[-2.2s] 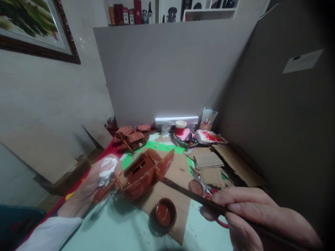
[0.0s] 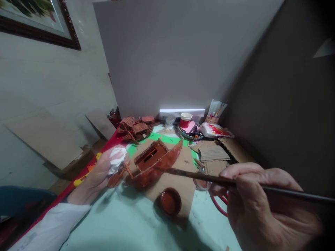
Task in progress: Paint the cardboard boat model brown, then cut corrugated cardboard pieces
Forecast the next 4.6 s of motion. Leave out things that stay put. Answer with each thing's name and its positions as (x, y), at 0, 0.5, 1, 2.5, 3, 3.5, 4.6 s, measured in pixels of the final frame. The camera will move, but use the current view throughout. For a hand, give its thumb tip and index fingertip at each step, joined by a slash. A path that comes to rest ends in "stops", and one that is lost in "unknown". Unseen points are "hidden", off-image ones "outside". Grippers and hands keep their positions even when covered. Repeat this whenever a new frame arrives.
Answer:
brown cardboard boat model: hidden (150, 161) hidden (147, 158) (150, 158) (156, 169) (156, 168)
long dark paintbrush: (243, 185) (247, 181) (244, 180) (259, 174) (267, 170) (270, 175) (270, 175)
crumpled white tissue: hidden (115, 157) hidden (118, 157) (124, 160) (129, 165) (136, 162)
right hand: (238, 172)/(245, 183) (229, 171)/(238, 180) (235, 170)/(242, 179) (218, 160)/(221, 170) (237, 156)/(239, 165) (232, 159)/(235, 167) (233, 160)/(237, 168)

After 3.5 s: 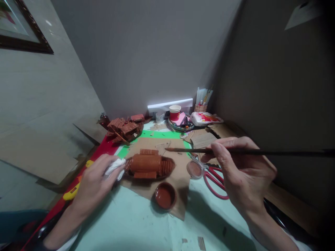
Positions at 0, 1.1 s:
crumpled white tissue: (117, 167) (126, 163)
left hand: (124, 167)/(122, 163) (117, 162)/(120, 168)

